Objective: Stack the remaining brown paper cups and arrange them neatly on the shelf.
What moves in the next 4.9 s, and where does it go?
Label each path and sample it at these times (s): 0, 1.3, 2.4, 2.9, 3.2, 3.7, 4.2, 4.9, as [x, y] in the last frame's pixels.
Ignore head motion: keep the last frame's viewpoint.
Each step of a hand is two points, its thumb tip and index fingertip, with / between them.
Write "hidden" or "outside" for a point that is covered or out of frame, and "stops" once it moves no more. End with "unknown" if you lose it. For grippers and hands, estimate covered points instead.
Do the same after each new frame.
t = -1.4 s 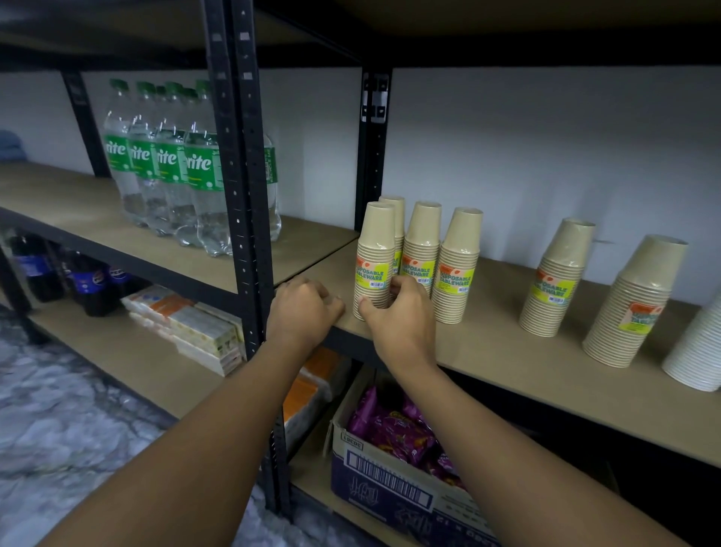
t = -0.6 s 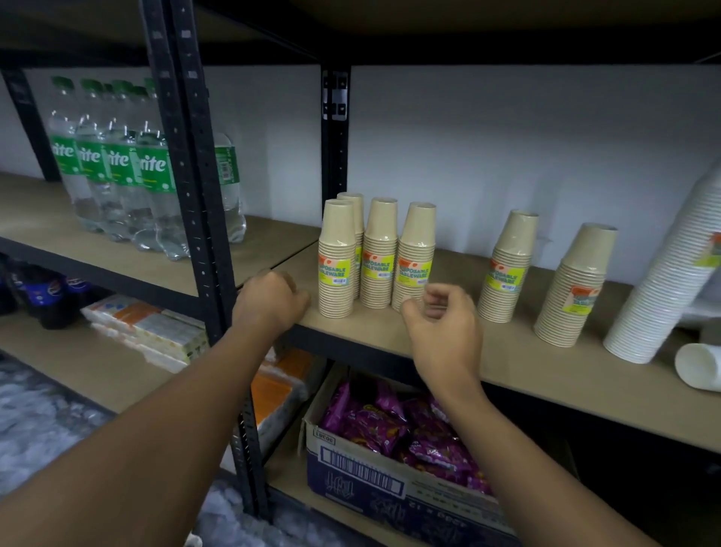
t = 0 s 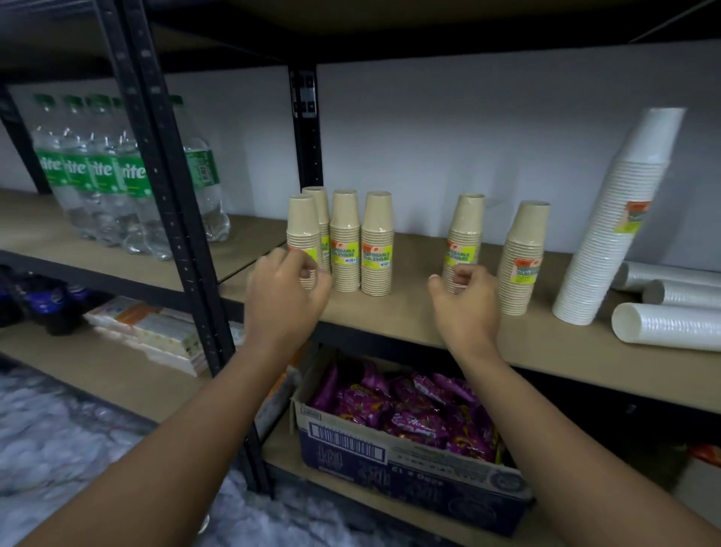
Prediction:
stack of brown paper cups: [463, 242] [449, 246] [343, 259] [337, 255] stops
left hand: [319, 270]/[312, 275] [407, 313]/[401, 312] [283, 298]/[277, 298] [282, 298]/[278, 300] [282, 298]/[278, 298] [282, 291]/[282, 298] [284, 293]/[284, 295] [452, 299]/[435, 305]
right hand: [436, 275]/[454, 271] [431, 278]/[458, 271] [333, 296]/[348, 269] [326, 289]/[349, 268] [327, 287]/[349, 270] [330, 285]/[350, 273] [329, 285]/[349, 271] [500, 294]/[509, 282]

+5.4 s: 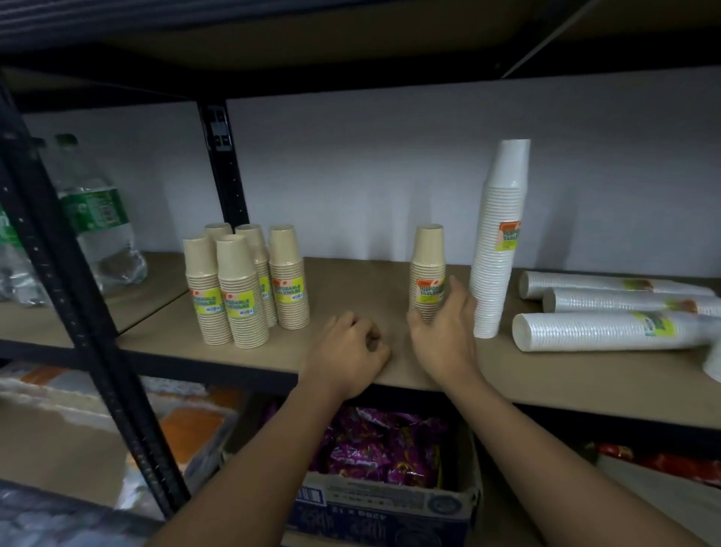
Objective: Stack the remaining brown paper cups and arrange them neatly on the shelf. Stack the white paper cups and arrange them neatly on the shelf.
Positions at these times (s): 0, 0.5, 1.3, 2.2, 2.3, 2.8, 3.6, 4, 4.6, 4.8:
stack of brown paper cups: [427, 276] [407, 286] [281, 297] stops
tall stack of white paper cups: [499, 239] [499, 239] [499, 239] [499, 239] [499, 239] [499, 239] [499, 239] [496, 238] [470, 241] [443, 241]
left hand: [385, 339]/[378, 334] [378, 346]/[372, 342] [180, 337]/[177, 338] [188, 339]/[188, 341] [187, 339]/[187, 341] [195, 345]/[189, 353] [403, 324]/[394, 332] [401, 332]/[392, 336] [400, 333]/[391, 337] [377, 327]/[369, 331]
right hand: [413, 309]/[452, 276] [394, 311]/[419, 285] [263, 323]/[294, 293] [272, 330]/[296, 299] [271, 330]/[295, 299] [277, 329]/[304, 302] [471, 303]/[485, 286] [479, 290]/[518, 255] [458, 299]/[489, 263] [430, 299]/[457, 269]

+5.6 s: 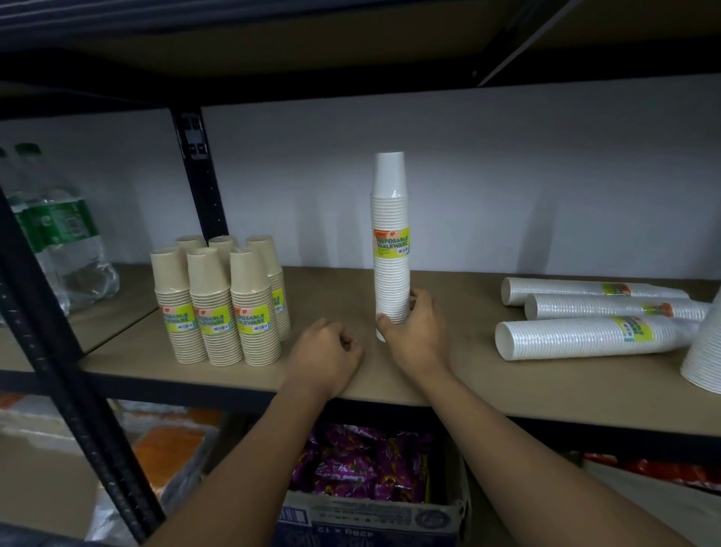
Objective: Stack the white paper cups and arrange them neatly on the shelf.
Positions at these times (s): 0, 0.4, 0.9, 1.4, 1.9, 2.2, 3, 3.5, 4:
tall stack of white paper cups: [595, 336] [595, 336] [595, 336] [595, 336] [564, 333] [567, 334] [535, 275] [469, 251] [450, 250]
left hand: [356, 340]/[348, 345] [355, 339]/[348, 345] [371, 349]/[365, 353] [471, 361]/[463, 366] [468, 362]/[462, 365] [469, 362]/[463, 365] [450, 355]/[446, 359] [371, 340]/[362, 352] [375, 346]/[366, 353]
right hand: [379, 315]/[406, 292] [377, 314]/[408, 291] [446, 326]/[452, 333] [589, 305]/[624, 345] [552, 311]/[586, 310] [551, 314]/[573, 318] [526, 301]/[555, 267] [454, 306]/[495, 249] [431, 321]/[460, 281]

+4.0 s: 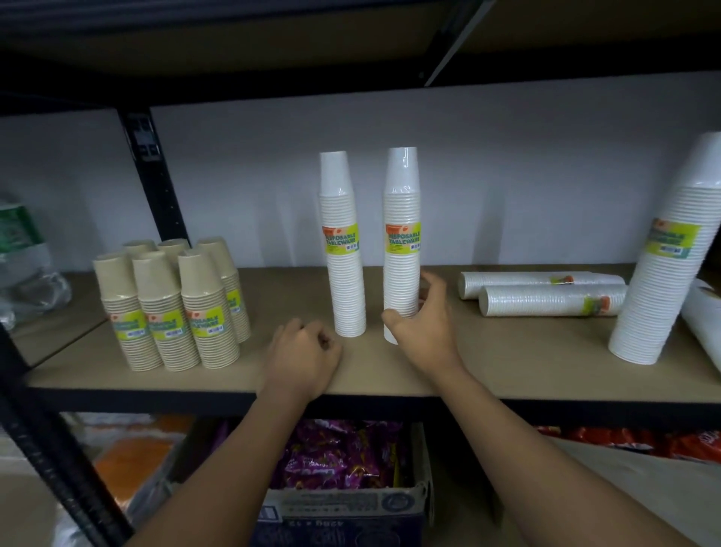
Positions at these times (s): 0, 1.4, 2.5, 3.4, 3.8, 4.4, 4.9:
tall stack of white paper cups: [402, 245] [381, 241] stops
tall stack of white paper cups: [670, 248] [670, 248] [670, 248] [646, 248] [528, 239] [429, 238] [427, 239]
left hand: [333, 341]/[324, 348] [333, 340]/[326, 350] [447, 340]/[441, 344] [488, 351]/[481, 353] [429, 343]/[425, 344] [334, 339]/[326, 345] [335, 337]/[329, 344]
right hand: [383, 313]/[410, 274] [375, 312]/[395, 274] [547, 311]/[546, 309] [613, 318]/[657, 297] [509, 314]/[528, 279] [424, 304]/[437, 269] [414, 309]/[428, 275]

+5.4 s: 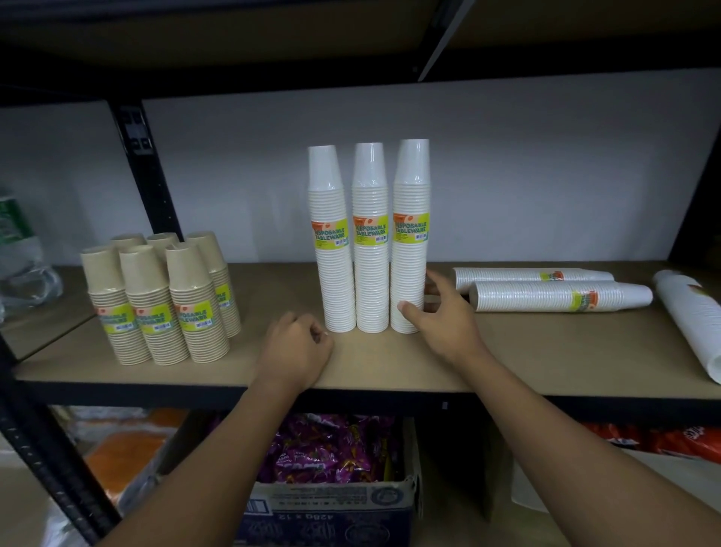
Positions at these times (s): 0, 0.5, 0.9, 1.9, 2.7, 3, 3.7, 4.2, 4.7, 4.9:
tall stack of white paper cups: [559, 297] [559, 297] [559, 297] [559, 297] [550, 294] [551, 296] [551, 261] [457, 253] [366, 252] [359, 255]
left hand: [325, 333]/[318, 341] [325, 332]/[319, 340] [324, 334]/[318, 341] [520, 331]/[510, 335] [513, 326]/[502, 330] [502, 323]/[495, 327] [464, 331]/[455, 338] [373, 342]/[365, 353] [307, 339]/[298, 344] [312, 336]/[307, 337]
right hand: [401, 304]/[417, 271] [403, 303]/[414, 268] [404, 301]/[423, 271] [605, 292]/[603, 294] [546, 272]/[568, 278] [539, 273]/[562, 274] [529, 265]/[592, 237] [432, 297]/[483, 232] [347, 307]/[391, 240] [343, 311]/[382, 249]

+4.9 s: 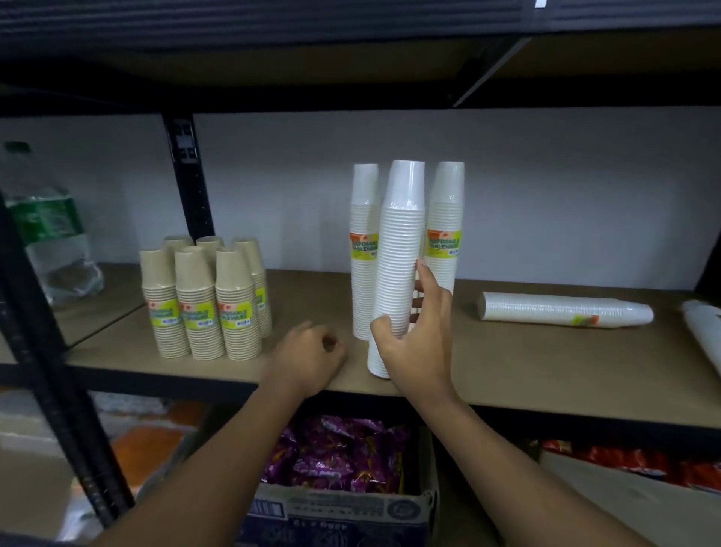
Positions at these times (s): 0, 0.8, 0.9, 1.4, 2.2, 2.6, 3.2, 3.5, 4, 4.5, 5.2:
tall stack of white paper cups: [397, 266] [380, 266] [379, 266] [374, 263] [370, 262] stops
tall stack of white paper cups: [563, 310] [563, 310] [563, 310] [563, 310] [563, 310] [563, 310] [563, 310] [563, 310] [563, 310] [563, 310] [577, 317]
left hand: [343, 342]/[336, 343] [341, 343]/[338, 342] [341, 344]/[338, 342] [340, 344]/[338, 345] [341, 342]/[337, 342] [340, 342]/[336, 343] [340, 342]/[337, 344] [340, 343]/[337, 342] [339, 347]/[334, 351] [476, 337]/[477, 340] [502, 353]/[502, 353]
right hand: [379, 319]/[419, 262] [362, 335]/[399, 282] [365, 336]/[399, 282] [361, 337]/[394, 285] [357, 343]/[383, 292] [356, 339]/[381, 295] [354, 333]/[381, 293] [356, 331]/[383, 292] [375, 328]/[396, 309] [539, 320]/[542, 320] [545, 292]/[553, 298]

